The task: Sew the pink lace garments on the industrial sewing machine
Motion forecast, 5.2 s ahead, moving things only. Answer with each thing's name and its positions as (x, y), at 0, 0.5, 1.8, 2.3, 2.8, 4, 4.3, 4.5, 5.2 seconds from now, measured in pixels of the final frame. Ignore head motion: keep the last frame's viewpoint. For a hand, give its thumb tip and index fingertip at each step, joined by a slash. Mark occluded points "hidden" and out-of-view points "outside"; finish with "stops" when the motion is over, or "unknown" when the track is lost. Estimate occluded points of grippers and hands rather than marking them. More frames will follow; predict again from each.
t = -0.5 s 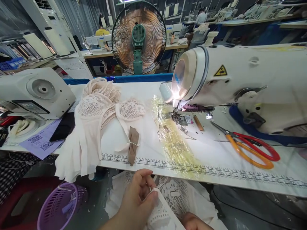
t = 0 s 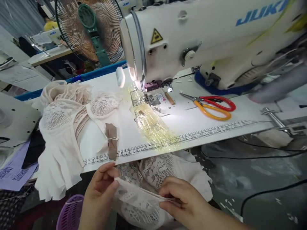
pale pink lace bra: (140, 206) (160, 215) (154, 198) (157, 196) (154, 191) (130, 129) (129, 130) (127, 129) (126, 132)
left hand: (121, 177)/(114, 165) (145, 205)/(143, 194) (132, 189)/(131, 196) unknown
right hand: (161, 200)/(160, 201) (157, 203)/(156, 202) (187, 177)/(188, 181) (189, 179)/(186, 170) (193, 167)/(196, 171) (180, 126)/(177, 128) (178, 129)/(176, 130) (180, 128)/(175, 128) (175, 126)/(176, 128)

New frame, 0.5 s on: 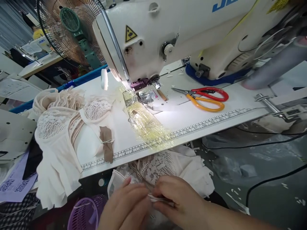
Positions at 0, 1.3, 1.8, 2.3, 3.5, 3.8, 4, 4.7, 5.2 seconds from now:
pale pink lace bra: (156, 216) (152, 198) (155, 196) (148, 192) (122, 131) (122, 133) (120, 131) (120, 134) (120, 135)
left hand: (140, 207)/(137, 197) (131, 191)/(131, 198) unknown
right hand: (153, 203)/(153, 203) (184, 173)/(186, 178) (185, 175)/(182, 166) (186, 164)/(189, 167) (171, 123)/(170, 125) (170, 127)/(169, 128) (171, 125)/(167, 126) (167, 123)/(169, 126) (166, 118)/(168, 123)

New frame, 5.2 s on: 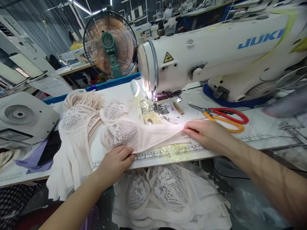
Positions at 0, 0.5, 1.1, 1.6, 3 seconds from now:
right hand: (184, 129)/(185, 134) (189, 137)/(189, 134) (189, 140)/(191, 141) (186, 141)/(188, 146) (159, 160)/(149, 163)

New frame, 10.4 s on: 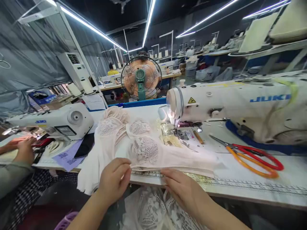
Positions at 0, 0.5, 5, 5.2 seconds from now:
pale pink lace bra: (158, 155) (155, 157) (149, 161) (147, 158)
small black razor blade: hidden hidden (215, 155) (175, 168)
left hand: (128, 168)/(132, 169) (126, 175)/(131, 173) (183, 199)/(172, 170) (176, 194)/(168, 168)
right hand: (168, 184)/(162, 185) (163, 175)/(159, 176) (202, 160)/(201, 164) (174, 166)/(175, 173)

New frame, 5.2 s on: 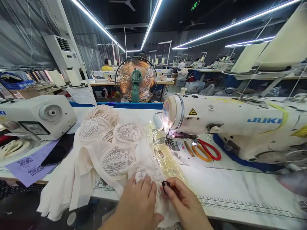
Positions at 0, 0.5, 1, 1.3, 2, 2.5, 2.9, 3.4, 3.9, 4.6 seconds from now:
pale pink lace bra: (134, 169) (131, 171) (129, 169) stops
small black razor blade: (166, 186) (165, 186) (148, 157) (146, 158) (150, 161) (148, 163) (154, 164) (150, 164) (163, 173) (151, 167)
left hand: (165, 217)/(157, 184) (150, 189)/(150, 168) (149, 187)/(148, 167) (149, 187)/(149, 168) (148, 186)/(148, 166) (148, 187)/(149, 167) (148, 186)/(151, 169) (148, 186)/(151, 169) (148, 185)/(150, 169) (155, 205)/(154, 177)
right hand: (165, 185)/(165, 191) (164, 188)/(168, 197) (152, 159)/(152, 166) (151, 161)/(150, 165) (157, 166)/(155, 170) (158, 169)/(154, 171) (159, 167)/(158, 172) (156, 167)/(155, 171) (169, 177)/(168, 184) (157, 171)/(154, 174)

